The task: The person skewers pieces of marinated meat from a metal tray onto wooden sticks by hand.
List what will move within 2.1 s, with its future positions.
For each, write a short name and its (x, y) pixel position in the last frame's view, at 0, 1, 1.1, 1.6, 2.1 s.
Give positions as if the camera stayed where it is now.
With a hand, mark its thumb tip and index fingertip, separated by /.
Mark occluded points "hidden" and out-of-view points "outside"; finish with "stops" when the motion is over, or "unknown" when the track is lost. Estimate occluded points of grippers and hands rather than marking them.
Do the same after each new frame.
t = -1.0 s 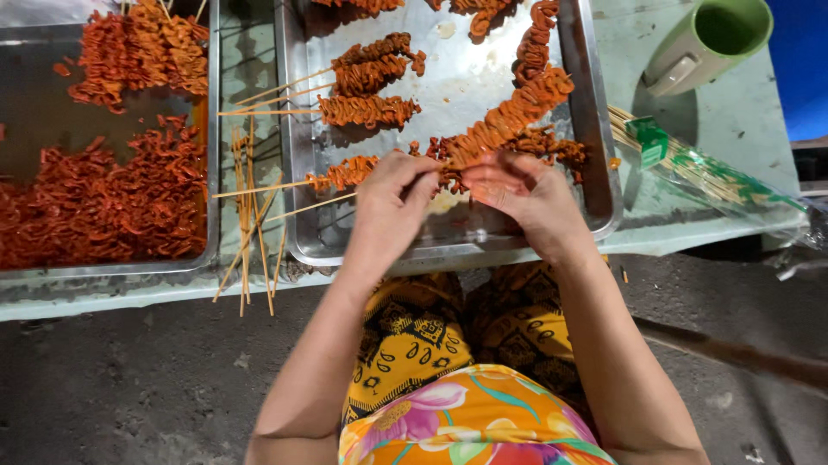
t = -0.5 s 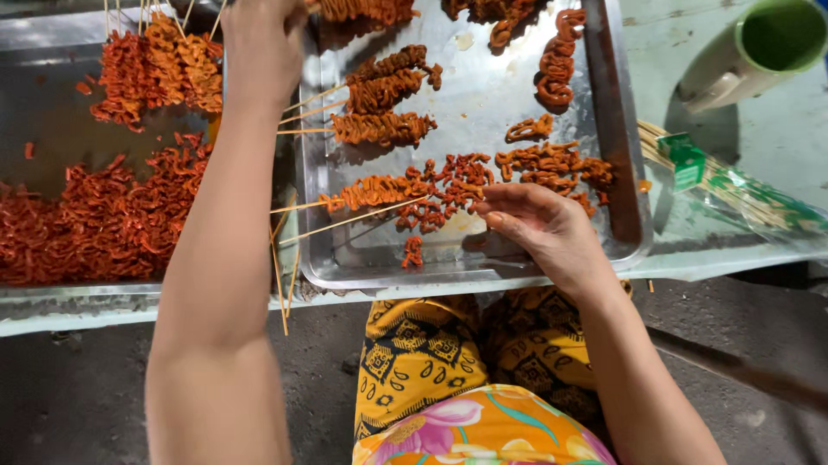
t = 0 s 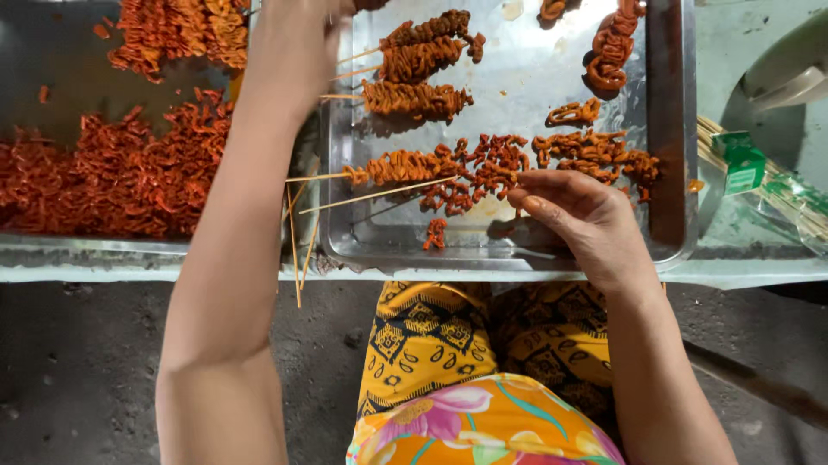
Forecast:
skewer of orange marinated meat: (411, 99) (416, 108) (424, 99) (568, 143) (590, 150)
right hand: (534, 202)/(526, 179) (530, 200)/(527, 184) (529, 200)/(527, 184) (564, 181)/(574, 156) (570, 172)/(580, 148)

